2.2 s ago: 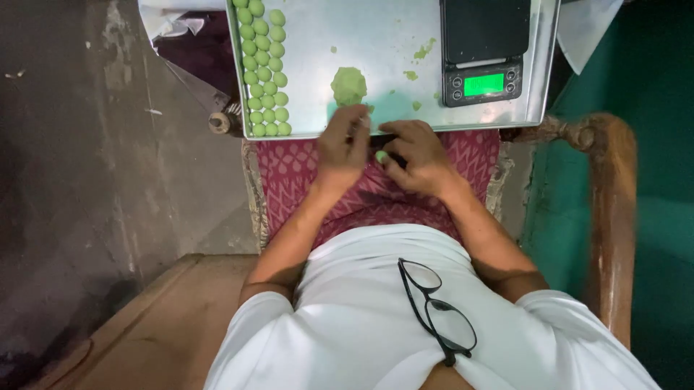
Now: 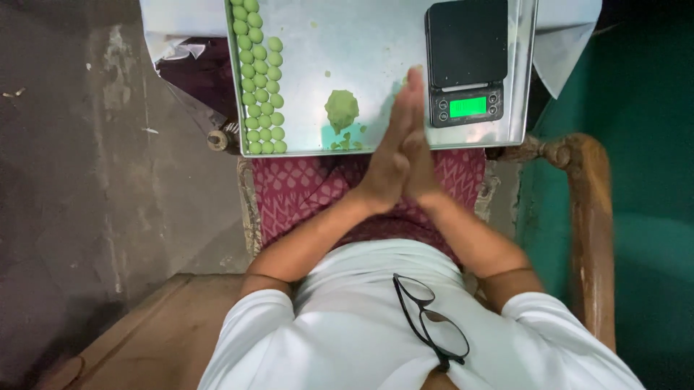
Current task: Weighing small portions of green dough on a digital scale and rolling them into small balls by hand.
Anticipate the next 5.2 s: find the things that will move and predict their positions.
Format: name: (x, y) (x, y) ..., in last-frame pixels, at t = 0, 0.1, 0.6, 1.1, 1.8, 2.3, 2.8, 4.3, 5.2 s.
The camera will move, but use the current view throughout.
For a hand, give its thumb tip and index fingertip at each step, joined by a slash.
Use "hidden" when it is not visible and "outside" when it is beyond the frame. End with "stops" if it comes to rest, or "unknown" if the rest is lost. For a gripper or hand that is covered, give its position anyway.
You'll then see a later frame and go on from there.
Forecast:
small green dough ball: hidden hidden (381, 144) (363, 113) (337, 67) (265, 29) stops
small green dough portion: hidden hidden hidden hidden hidden hidden hidden (453, 64) (467, 37)
left hand: (394, 161)/(413, 91) (392, 141)/(406, 93) (377, 118)/(385, 95) (399, 137)/(394, 106) (380, 164)/(382, 152) (376, 162)/(382, 153) (344, 131)/(350, 114) (338, 120)/(340, 104) (344, 122)/(344, 104)
right hand: (423, 159)/(411, 95) (413, 170)/(404, 104) (377, 151)/(375, 122) (388, 146)/(388, 130) (336, 72)/(341, 62) (279, 28)/(267, 22) (350, 120)/(352, 99) (448, 68)/(454, 57) (366, 133)/(368, 129)

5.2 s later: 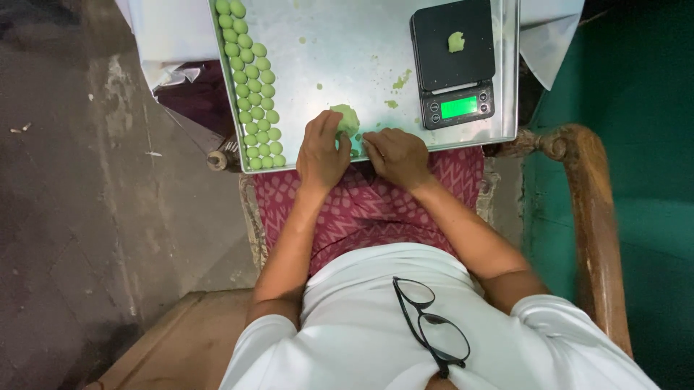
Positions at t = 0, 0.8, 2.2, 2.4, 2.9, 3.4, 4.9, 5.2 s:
right hand: (364, 142)/(365, 138) (352, 132)/(353, 115) (441, 80)/(441, 73) (379, 134)/(375, 133) (366, 142)/(367, 139) (367, 142)/(367, 140) (354, 126)/(359, 127) (351, 126)/(355, 125)

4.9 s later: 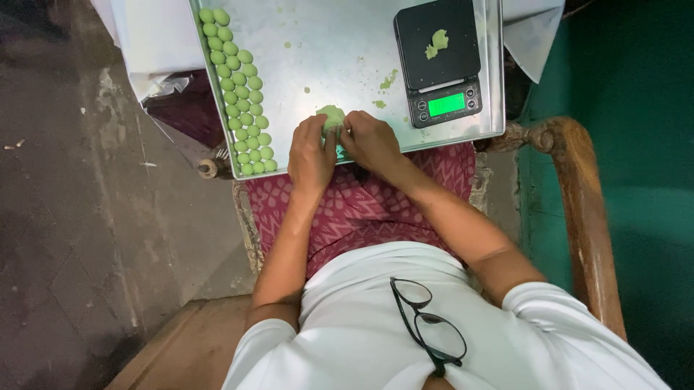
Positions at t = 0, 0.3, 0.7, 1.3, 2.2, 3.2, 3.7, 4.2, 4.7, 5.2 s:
tiny green dough scrap: hidden hidden hidden (446, 59) (446, 59) (446, 59) (443, 56) (409, 100) (369, 151) hidden
left hand: (331, 131)/(326, 117) (330, 128)/(325, 117) (327, 127)/(321, 115) (326, 128)/(322, 117) (330, 129)/(325, 117) (330, 130)/(324, 117) (331, 130)/(325, 117) (374, 140)/(367, 127) (365, 142)/(372, 146) (334, 137)/(335, 130)
right hand: (344, 128)/(349, 128) (340, 128)/(345, 127) (343, 137)/(347, 128) (459, 49)/(458, 42) (373, 136)/(374, 135) (496, 40)/(493, 38) (445, 56)/(457, 48) (391, 120)/(386, 117) (374, 146)/(369, 147) (454, 95)/(452, 90)

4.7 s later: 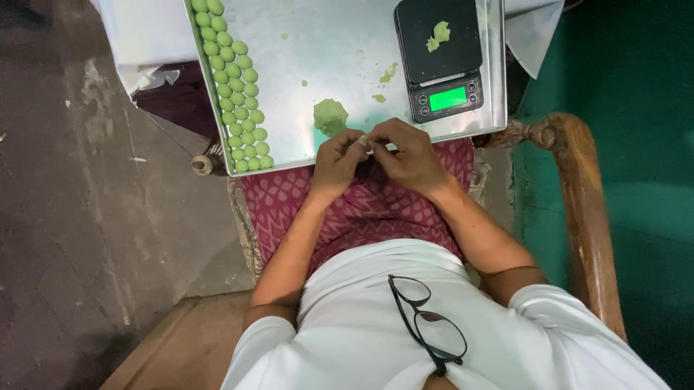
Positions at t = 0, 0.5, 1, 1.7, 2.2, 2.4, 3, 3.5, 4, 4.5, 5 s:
small green dough portion: (439, 35) (439, 35) (439, 35) (439, 35) (439, 35) (439, 35) (435, 36) (375, 145) (364, 146) (370, 148) (372, 150)
left hand: (363, 138)/(370, 141) (331, 132)/(332, 125) (332, 131)/(334, 124) (335, 132)/(339, 128) (335, 131)/(330, 126) (334, 130)/(326, 122) (334, 129)/(328, 123) (376, 148)/(371, 130) (360, 143)/(361, 135) (363, 150)/(366, 142) (365, 150)/(373, 148)
right hand: (372, 142)/(368, 142) (454, 89)/(452, 84) (524, 64)/(527, 61) (337, 118)/(333, 113) (351, 119)/(340, 116) (376, 91)/(371, 86) (430, 42)/(434, 27) (375, 142)/(379, 133) (366, 152)/(366, 137) (369, 152)/(371, 137) (377, 137)/(378, 143)

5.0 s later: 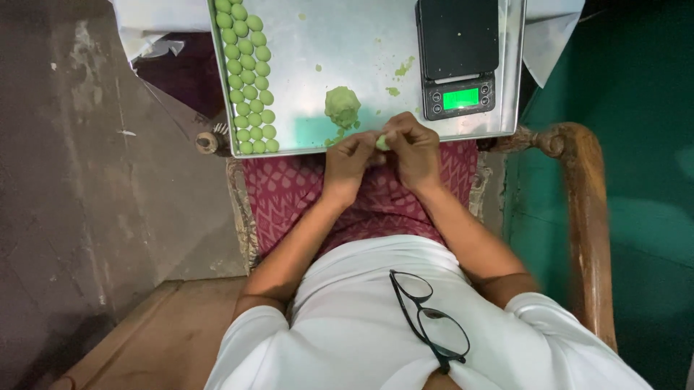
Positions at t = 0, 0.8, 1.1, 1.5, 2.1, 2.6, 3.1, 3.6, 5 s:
small green dough portion: (383, 142) (378, 146) (383, 157) (374, 149) (382, 155) (385, 142) (378, 153) (382, 164) (379, 149)
left hand: (375, 142)/(383, 140) (372, 141)/(391, 144) (381, 148)/(395, 151) (366, 136)/(382, 144) (380, 149)/(395, 138) (373, 139)/(383, 134) (377, 140)/(386, 137) (382, 162)/(391, 158) (373, 141)/(382, 121)
right hand: (389, 130)/(388, 136) (378, 146)/(369, 131) (377, 160)/(375, 145) (366, 156)/(372, 129) (375, 169)/(370, 139) (376, 148)/(382, 130) (377, 154)/(377, 137) (383, 169)/(378, 154) (380, 145)/(377, 130)

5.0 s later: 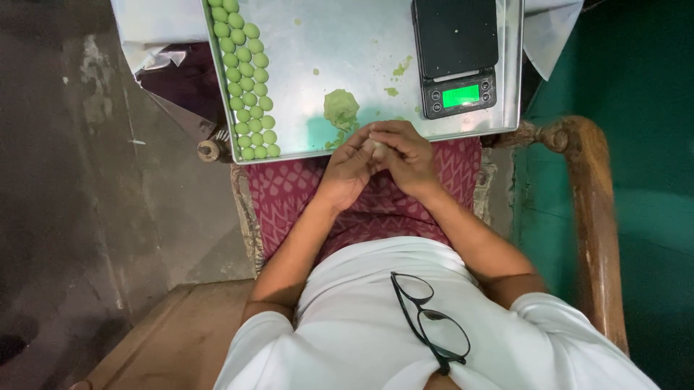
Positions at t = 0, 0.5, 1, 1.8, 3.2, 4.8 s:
small green dough portion: (377, 148) (380, 153) (376, 141) (375, 150) (378, 154) (399, 157)
left hand: (371, 142)/(380, 121) (374, 153)/(374, 119) (367, 132)/(372, 132) (372, 137)/(385, 135) (379, 155)/(374, 112) (416, 177)/(409, 113)
right hand: (378, 144)/(374, 130) (371, 166)/(371, 139) (379, 146)/(377, 130) (369, 158)/(373, 135) (383, 151)/(381, 143) (409, 113)/(410, 62)

